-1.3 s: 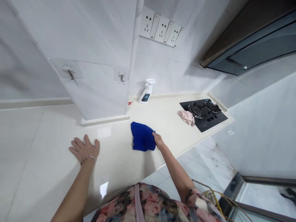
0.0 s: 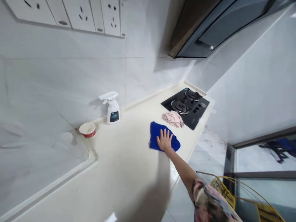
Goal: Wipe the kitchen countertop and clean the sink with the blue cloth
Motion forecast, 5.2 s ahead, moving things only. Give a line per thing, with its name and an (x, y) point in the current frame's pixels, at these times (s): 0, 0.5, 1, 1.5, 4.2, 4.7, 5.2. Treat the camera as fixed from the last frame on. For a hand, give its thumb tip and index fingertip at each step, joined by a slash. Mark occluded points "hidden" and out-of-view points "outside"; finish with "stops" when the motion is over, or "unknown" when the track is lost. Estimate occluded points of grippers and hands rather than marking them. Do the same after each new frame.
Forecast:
blue cloth: (162, 137) (139, 118) (135, 139) (139, 137) (146, 123) (129, 131) (135, 183)
white spray bottle: (113, 110) (113, 110) (113, 110) (110, 114) (101, 115) stops
right hand: (157, 137)/(161, 130) (134, 117)/(134, 111) (129, 141)/(123, 136) (114, 127)/(118, 119) (138, 121)/(141, 115) (120, 135)/(115, 129) (129, 196)/(115, 187)

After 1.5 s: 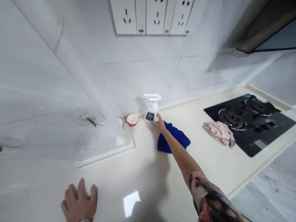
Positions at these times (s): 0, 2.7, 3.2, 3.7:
blue cloth: (173, 138) (182, 125) (163, 128) (162, 182)
white spray bottle: (151, 109) (144, 108) stops
right hand: (151, 121)/(155, 114) (174, 121)/(178, 115) (155, 130)/(151, 123) (155, 190)/(145, 175)

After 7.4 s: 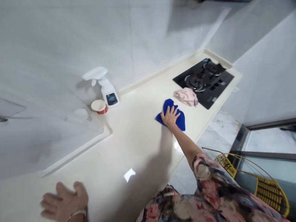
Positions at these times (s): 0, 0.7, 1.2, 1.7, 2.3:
blue cloth: (172, 115) (125, 157) (157, 150) (112, 167) (22, 193)
left hand: (77, 189)/(57, 183) (77, 187)/(59, 189) (48, 210)/(39, 205) outside outside
right hand: (161, 114)/(168, 107) (111, 172)/(109, 154) (149, 155)/(146, 143) (99, 177)/(100, 159) (4, 215)/outside

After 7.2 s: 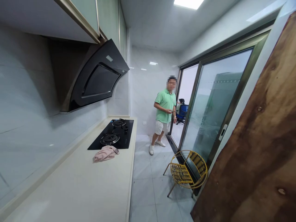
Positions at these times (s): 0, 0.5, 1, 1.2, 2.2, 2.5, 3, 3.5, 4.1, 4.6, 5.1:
blue cloth: hidden hidden outside outside outside outside outside (115, 198) (120, 173) outside outside

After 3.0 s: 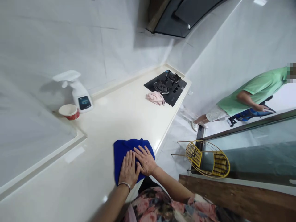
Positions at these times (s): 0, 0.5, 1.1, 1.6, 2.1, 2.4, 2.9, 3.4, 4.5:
blue cloth: (133, 160) (152, 129) (159, 117) (127, 144) (119, 167) (89, 208) outside outside outside
left hand: (138, 165)/(134, 153) (155, 135)/(153, 126) (161, 120)/(160, 116) (128, 148)/(128, 136) (116, 177)/(114, 165) (95, 214)/(87, 201) outside outside outside
right hand: (135, 164)/(132, 152) (154, 134)/(152, 125) (160, 121)/(159, 115) (129, 147)/(129, 136) (118, 180)/(115, 164) (91, 221)/(79, 206) outside outside outside

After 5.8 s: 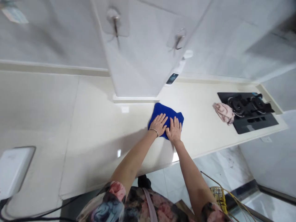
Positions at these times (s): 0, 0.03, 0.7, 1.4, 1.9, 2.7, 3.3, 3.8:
blue cloth: (166, 121) (163, 119) (82, 108) (108, 155) (169, 146) (144, 130) (81, 108) (53, 99)
left hand: (165, 126)/(166, 117) (162, 124)/(163, 115) (86, 115)/(81, 104) (117, 163)/(108, 150) (171, 156)/(170, 143) (141, 135)/(141, 125) (81, 110)/(81, 101) (51, 99)/(47, 91)
right hand: (167, 127)/(170, 118) (165, 125)/(167, 116) (88, 112)/(88, 103) (119, 166)/(114, 153) (172, 160)/(173, 148) (143, 139)/(145, 127) (89, 117)/(87, 107) (96, 107)/(95, 102)

